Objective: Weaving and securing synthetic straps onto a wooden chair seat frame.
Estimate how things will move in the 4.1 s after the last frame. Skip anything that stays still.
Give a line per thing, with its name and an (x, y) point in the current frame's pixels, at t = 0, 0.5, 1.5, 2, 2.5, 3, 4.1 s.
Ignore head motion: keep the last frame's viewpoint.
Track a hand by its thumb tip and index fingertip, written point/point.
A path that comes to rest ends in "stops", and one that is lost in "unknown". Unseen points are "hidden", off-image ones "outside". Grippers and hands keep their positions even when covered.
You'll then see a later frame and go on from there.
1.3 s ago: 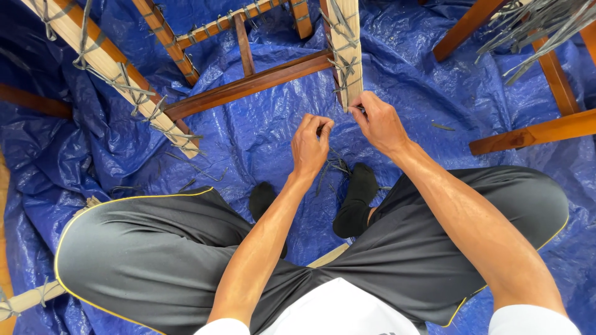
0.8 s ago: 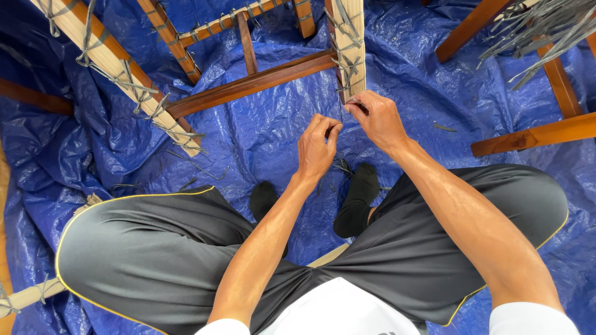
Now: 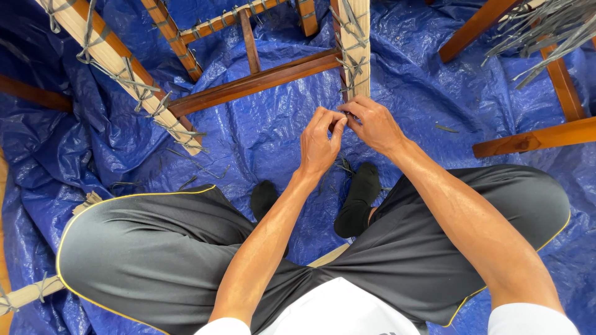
short grey synthetic strap: (346, 114) (345, 104) (347, 103) (350, 98) (350, 99) (353, 101) (352, 104)
left hand: (344, 120)/(341, 120) (340, 106)/(345, 100) (332, 103)/(334, 107) (323, 91)/(324, 97) (323, 90)/(324, 97) (350, 103)/(345, 103) (345, 101)/(347, 101)
right hand: (347, 116)/(342, 108) (350, 112)/(347, 107) (358, 112)/(362, 109) (370, 106)/(375, 106) (363, 103)/(366, 104) (362, 101)/(365, 103) (354, 110)/(354, 112)

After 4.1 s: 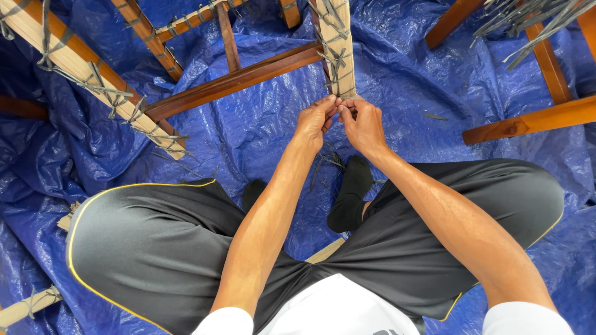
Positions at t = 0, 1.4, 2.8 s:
left hand: (332, 97)/(334, 97) (332, 101)/(329, 102) (314, 103)/(310, 97)
right hand: (341, 106)/(341, 108) (339, 97)/(336, 102) (405, 40)/(406, 41)

